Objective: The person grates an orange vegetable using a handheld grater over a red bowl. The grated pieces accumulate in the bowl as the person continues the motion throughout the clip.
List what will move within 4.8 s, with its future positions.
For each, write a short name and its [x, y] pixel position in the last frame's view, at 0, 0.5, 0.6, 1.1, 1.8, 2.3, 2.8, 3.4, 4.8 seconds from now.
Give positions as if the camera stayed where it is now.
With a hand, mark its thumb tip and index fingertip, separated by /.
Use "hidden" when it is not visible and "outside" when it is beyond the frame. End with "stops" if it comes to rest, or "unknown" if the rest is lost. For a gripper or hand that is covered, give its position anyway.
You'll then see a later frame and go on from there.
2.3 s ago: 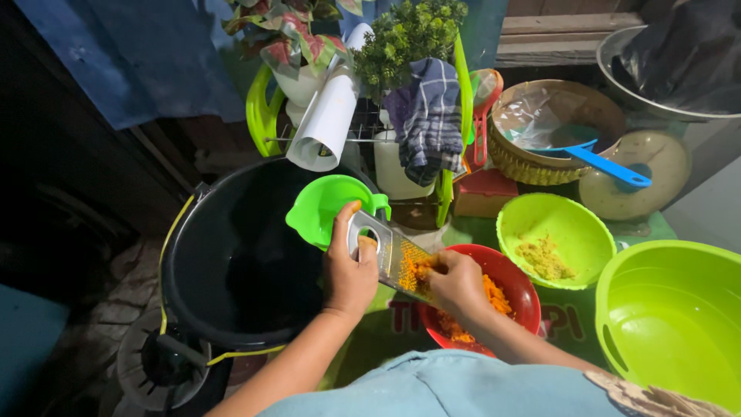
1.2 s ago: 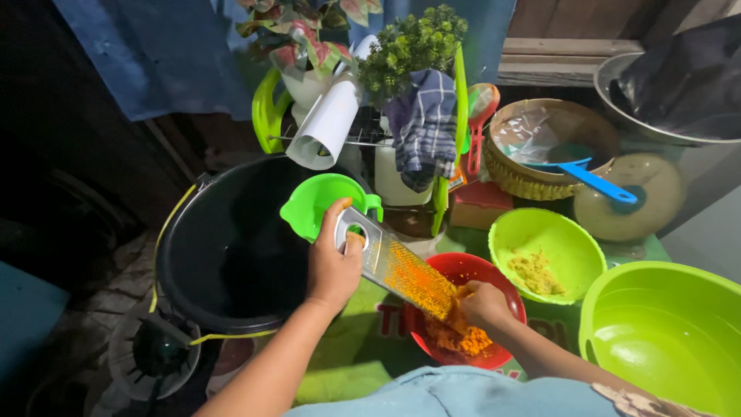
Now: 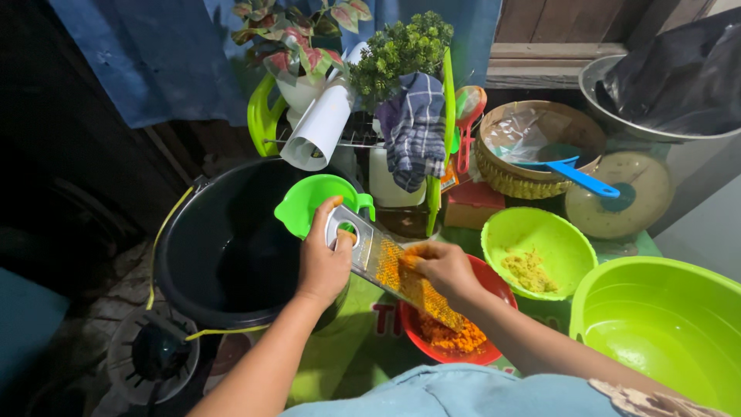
flat metal grater: [395, 266] [390, 262] [388, 261] [389, 261] [396, 263] [395, 263] [376, 255] [365, 259] [364, 256]
orange vegetable piece: [410, 261] [414, 271] [400, 265] [404, 265] [442, 279] [439, 276] [392, 253] [406, 261] [408, 267]
left hand: [344, 232]/[342, 199] [344, 232]/[341, 199] [344, 232]/[341, 199] [344, 231]/[341, 198] [346, 231]/[341, 197] [345, 231]/[341, 197] [337, 230]/[334, 199] [329, 231]/[325, 196] [333, 229]/[327, 194]
right hand: [411, 263]/[406, 256] [419, 275]/[412, 269] [406, 271]/[401, 263] [409, 270]/[404, 263] [440, 281]/[434, 277] [438, 280]/[434, 275] [398, 260]/[394, 255] [406, 261]/[405, 258] [409, 272]/[405, 270]

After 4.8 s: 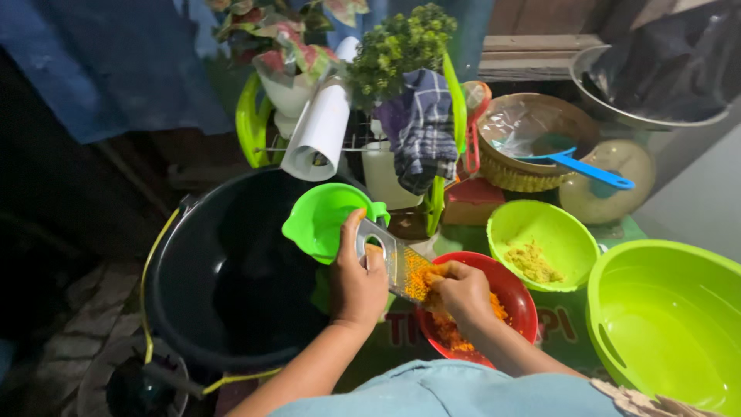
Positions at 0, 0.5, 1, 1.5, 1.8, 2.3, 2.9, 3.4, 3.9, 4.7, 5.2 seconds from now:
orange vegetable piece: [433, 276] [425, 261] [465, 291] [478, 297] [451, 281] [447, 285] [421, 267] [414, 262] [412, 261] [455, 284] [451, 283]
right hand: [435, 280]/[429, 278] [428, 265]/[422, 254] [463, 301]/[461, 281] [479, 298]/[475, 286] [453, 284]/[450, 276] [444, 282]/[443, 276] [427, 273]/[425, 267] [423, 269]/[420, 263] [419, 265]/[416, 259] [449, 283]/[446, 278] [450, 282]/[447, 279]

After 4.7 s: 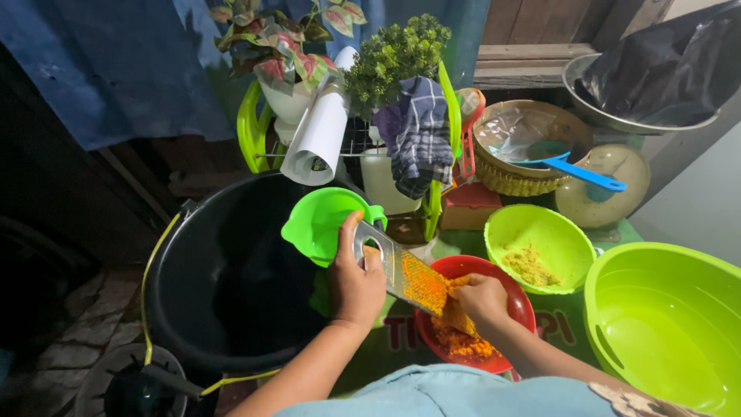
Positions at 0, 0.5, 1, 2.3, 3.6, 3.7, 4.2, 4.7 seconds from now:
orange vegetable piece: [455, 287] [451, 286] [455, 288] [457, 291] [427, 277] [442, 282] [433, 280] [430, 276]
right hand: [450, 286]/[446, 282] [450, 286]/[447, 282] [456, 290]/[452, 285] [452, 290]/[448, 287] [427, 282]/[421, 276] [439, 285]/[437, 280] [433, 286]/[434, 279] [434, 282]/[430, 274]

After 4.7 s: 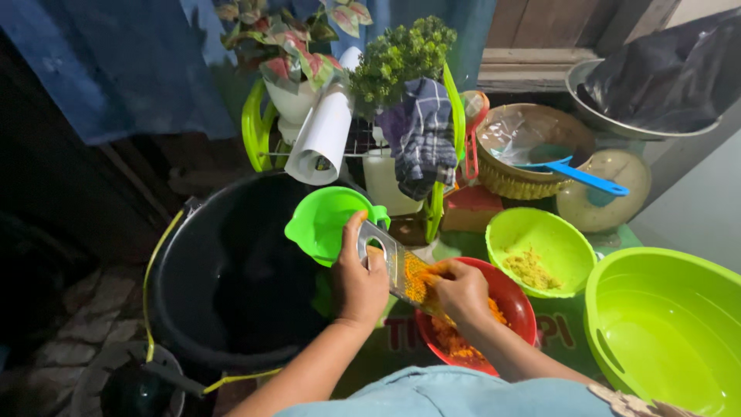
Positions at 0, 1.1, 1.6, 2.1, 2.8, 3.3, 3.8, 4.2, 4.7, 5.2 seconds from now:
orange vegetable piece: [431, 276] [462, 294] [465, 298] [464, 299] [436, 289] [444, 293] [437, 292] [450, 291] [442, 288] [435, 289]
right hand: [435, 282]/[431, 274] [457, 297]/[452, 288] [454, 298]/[450, 291] [455, 302]/[450, 294] [437, 295]/[431, 289] [443, 305]/[437, 297] [438, 302]/[432, 292] [443, 299]/[438, 293] [438, 296]/[433, 291] [436, 296]/[430, 289]

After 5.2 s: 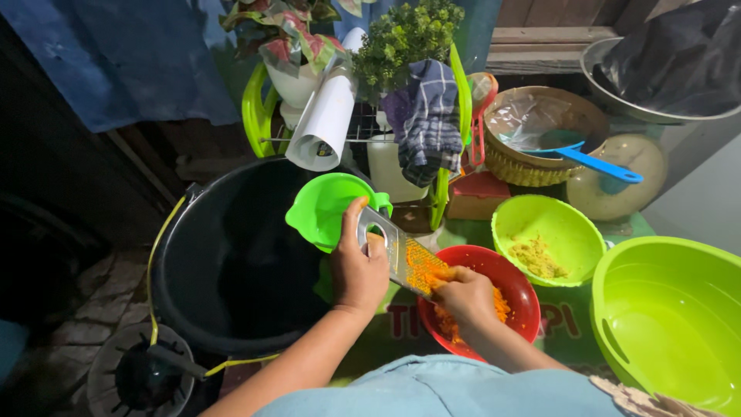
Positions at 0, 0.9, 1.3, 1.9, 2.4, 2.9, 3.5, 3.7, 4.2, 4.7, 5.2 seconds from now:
orange vegetable piece: [440, 278] [464, 287] [472, 289] [456, 282] [464, 278] [434, 274] [448, 273] [483, 290] [458, 283] [469, 292] [481, 289]
right hand: [441, 285]/[434, 278] [454, 288]/[449, 282] [465, 289]/[456, 287] [453, 290]/[448, 283] [461, 289]/[455, 280] [433, 283]/[430, 273] [448, 272]/[444, 266] [476, 294]/[475, 287] [452, 294]/[453, 284] [459, 299]/[460, 291] [465, 302]/[464, 292]

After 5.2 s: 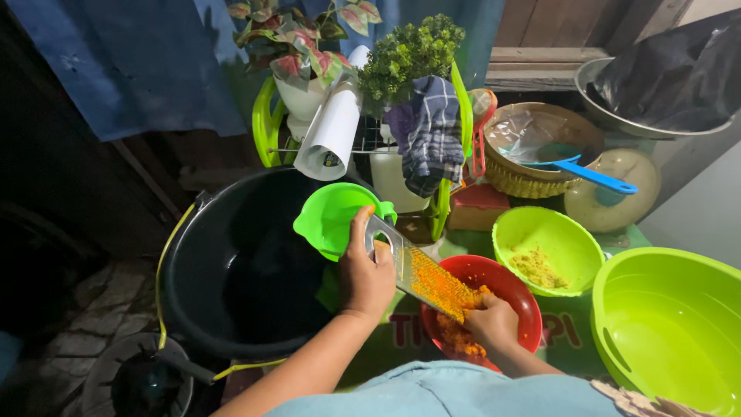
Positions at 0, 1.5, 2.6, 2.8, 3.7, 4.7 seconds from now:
orange vegetable piece: [480, 295] [454, 289] [473, 299] [474, 300] [459, 295] [460, 294]
right hand: [465, 309]/[464, 299] [450, 296]/[449, 290] [469, 316]/[466, 305] [469, 313]/[465, 305] [463, 307]/[456, 296] [461, 306]/[452, 292]

